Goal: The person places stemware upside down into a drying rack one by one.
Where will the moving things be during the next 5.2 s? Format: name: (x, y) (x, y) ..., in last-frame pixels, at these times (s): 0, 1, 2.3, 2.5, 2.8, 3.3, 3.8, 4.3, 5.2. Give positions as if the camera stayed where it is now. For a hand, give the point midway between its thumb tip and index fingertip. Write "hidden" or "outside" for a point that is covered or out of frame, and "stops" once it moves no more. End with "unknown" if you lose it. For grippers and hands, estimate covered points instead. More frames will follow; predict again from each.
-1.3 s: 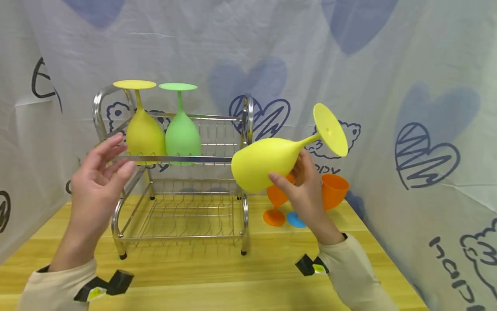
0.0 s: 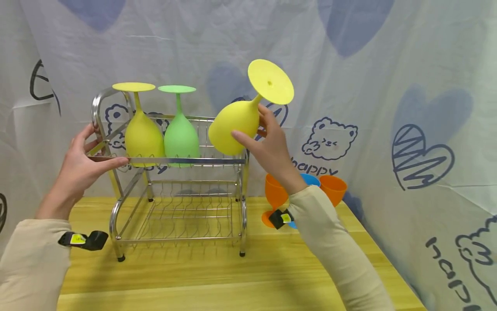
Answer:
yellow plastic goblet: (238, 123) (216, 127) (217, 138) stops
left hand: (119, 140) (116, 142) (109, 144) (108, 146) (105, 154) (108, 178) (150, 202) (171, 215) (172, 213)
right hand: (242, 120) (218, 120) (222, 129) (244, 126) (288, 136) (331, 168) (335, 185) (330, 193) (331, 191)

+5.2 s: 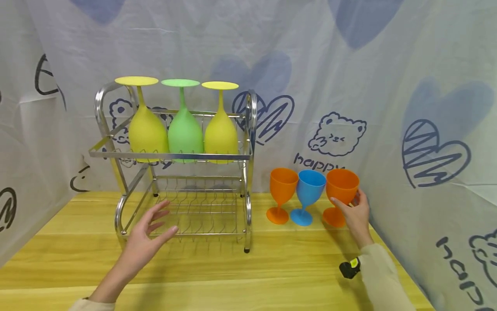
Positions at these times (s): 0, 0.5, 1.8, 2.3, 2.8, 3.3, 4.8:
orange plastic goblet: (340, 192) (327, 195) (274, 226) (271, 221) (260, 211) (261, 211) (247, 220)
left hand: (176, 209) (186, 202) (261, 217) (253, 212) (231, 206) (234, 207) (121, 202)
right hand: (338, 189) (324, 194) (268, 225) (269, 223) (273, 220) (265, 204) (245, 215)

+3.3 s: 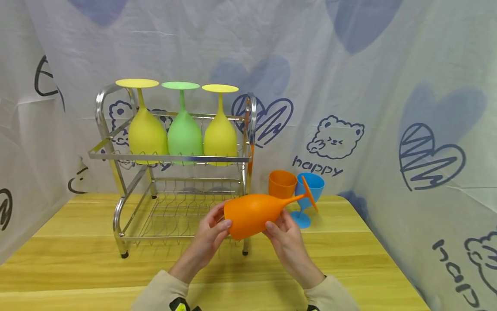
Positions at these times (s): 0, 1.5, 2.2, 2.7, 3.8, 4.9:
orange plastic goblet: (260, 213) (246, 223) (213, 222) (187, 209) (149, 212) (147, 210)
left hand: (233, 209) (120, 203) (125, 204) (123, 208) stops
right hand: (264, 205) (244, 217) (209, 222) (184, 211) (153, 208) (175, 211)

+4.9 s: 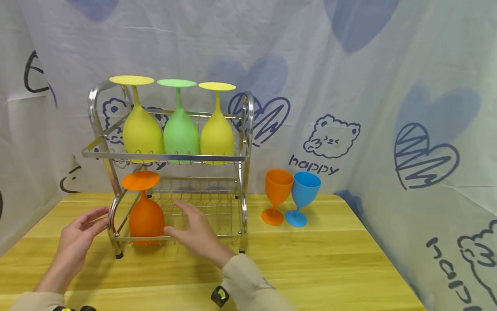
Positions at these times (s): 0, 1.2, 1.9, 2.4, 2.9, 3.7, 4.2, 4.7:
blue plastic goblet: (304, 194) (304, 194) (304, 194) (304, 192) (310, 196) (290, 205) (274, 219) (264, 230)
left hand: (116, 209) (153, 215) (170, 209) (175, 207) (178, 208) (205, 216) (233, 215) (253, 220)
right hand: (172, 211) (297, 185) (307, 189) (301, 191) (309, 193) (288, 203) (272, 217) (261, 227)

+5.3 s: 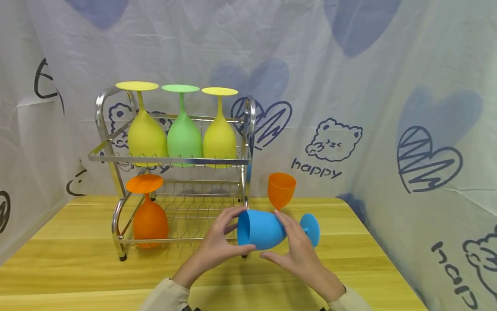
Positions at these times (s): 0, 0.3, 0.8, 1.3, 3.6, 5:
blue plastic goblet: (266, 230) (263, 220) (265, 217) (265, 218) (208, 223) (183, 218)
left hand: (251, 222) (239, 216) (238, 213) (237, 213) (123, 211) (122, 211)
right hand: (264, 229) (274, 229) (276, 210) (270, 211) (214, 221) (186, 209)

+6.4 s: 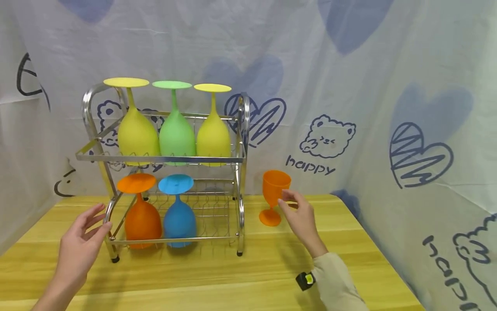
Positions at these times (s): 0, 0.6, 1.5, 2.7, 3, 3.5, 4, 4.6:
orange plastic goblet: (274, 192) (274, 191) (278, 194) (264, 218) (260, 227) (260, 229) (259, 225) (256, 214)
left hand: (114, 208) (156, 216) (188, 234) (234, 217) (243, 219) (246, 222) (240, 217) (230, 209)
right hand: (276, 193) (279, 190) (275, 194) (263, 218) (260, 226) (259, 228) (260, 226) (271, 207)

